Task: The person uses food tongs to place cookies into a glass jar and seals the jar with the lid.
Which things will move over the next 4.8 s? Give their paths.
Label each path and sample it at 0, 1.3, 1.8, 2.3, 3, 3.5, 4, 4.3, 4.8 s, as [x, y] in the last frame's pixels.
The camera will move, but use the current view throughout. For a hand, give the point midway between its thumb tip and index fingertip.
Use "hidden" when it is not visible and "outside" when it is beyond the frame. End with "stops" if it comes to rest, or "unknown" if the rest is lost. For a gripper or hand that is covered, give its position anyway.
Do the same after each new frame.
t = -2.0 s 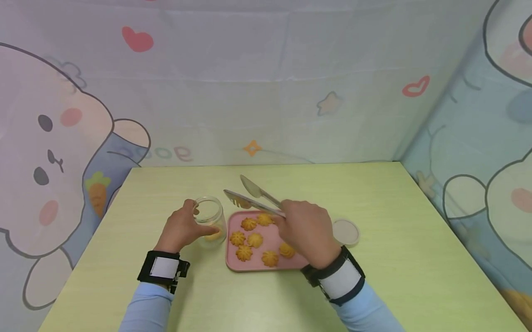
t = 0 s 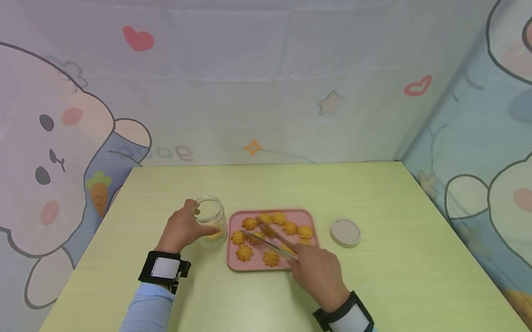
metal food tongs: [278, 243] [279, 243] [280, 236] [277, 224] [259, 207] [241, 205] [233, 207] [237, 205] [252, 203]
golden swirl cookie: [256, 239] [257, 237] [259, 228] [258, 216] [238, 197] [220, 197] [213, 200] hidden hidden
right hand: [292, 247] [298, 253] [297, 244] [299, 238] [279, 220] [268, 219] [261, 222] [264, 220] [276, 218]

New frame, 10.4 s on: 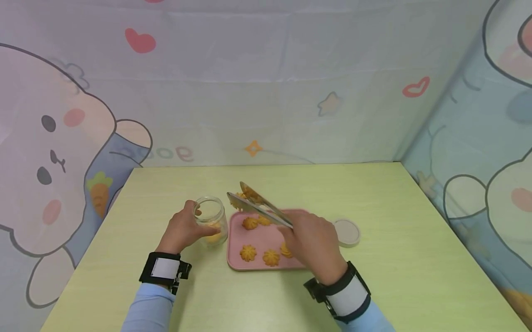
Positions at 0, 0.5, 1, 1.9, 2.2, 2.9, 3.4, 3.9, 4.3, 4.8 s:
metal food tongs: [265, 209] [251, 205] [238, 207] [234, 207] [240, 206] [261, 202] [266, 214] [269, 224] [267, 230] [265, 231]
golden swirl cookie: [240, 198] [223, 196] [213, 198] hidden hidden hidden hidden hidden hidden hidden
right hand: [284, 218] [275, 219] [268, 221] [260, 223] [267, 220] [282, 216] [282, 222] [285, 234] [283, 242] [282, 246]

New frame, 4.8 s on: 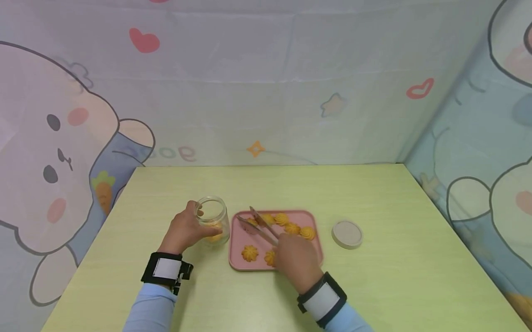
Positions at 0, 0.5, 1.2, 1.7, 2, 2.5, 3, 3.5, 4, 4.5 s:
metal food tongs: [267, 231] [266, 232] [268, 232] [269, 233] [269, 233] [270, 231] [272, 223] [270, 213] [265, 206] [255, 201]
golden swirl cookie: [252, 223] [251, 223] [252, 223] [252, 224] [252, 223] [252, 220] [251, 213] [247, 203] [242, 196] [232, 192]
right hand: [283, 246] [283, 247] [283, 244] [284, 240] [284, 240] [284, 238] [285, 231] [286, 226] [282, 218] [277, 218]

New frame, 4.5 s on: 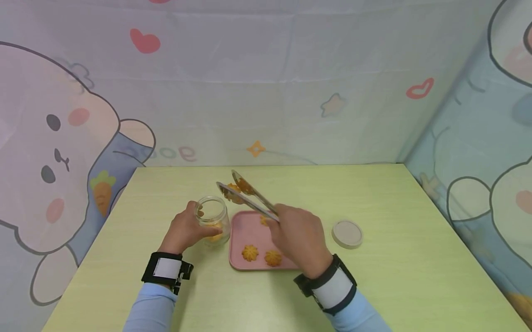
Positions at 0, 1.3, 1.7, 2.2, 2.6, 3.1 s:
metal food tongs: [255, 201] [235, 206] [237, 205] [241, 204] [247, 202] [255, 203]
golden swirl cookie: [233, 192] [212, 198] hidden hidden hidden hidden
right hand: [278, 218] [263, 223] [263, 221] [267, 220] [272, 220] [277, 220]

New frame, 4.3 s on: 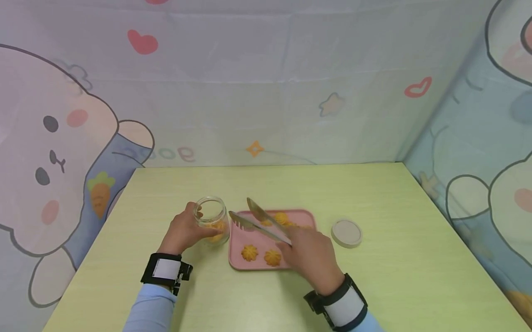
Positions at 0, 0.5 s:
metal food tongs: [269, 227] [271, 244]
right hand: [288, 238] [292, 255]

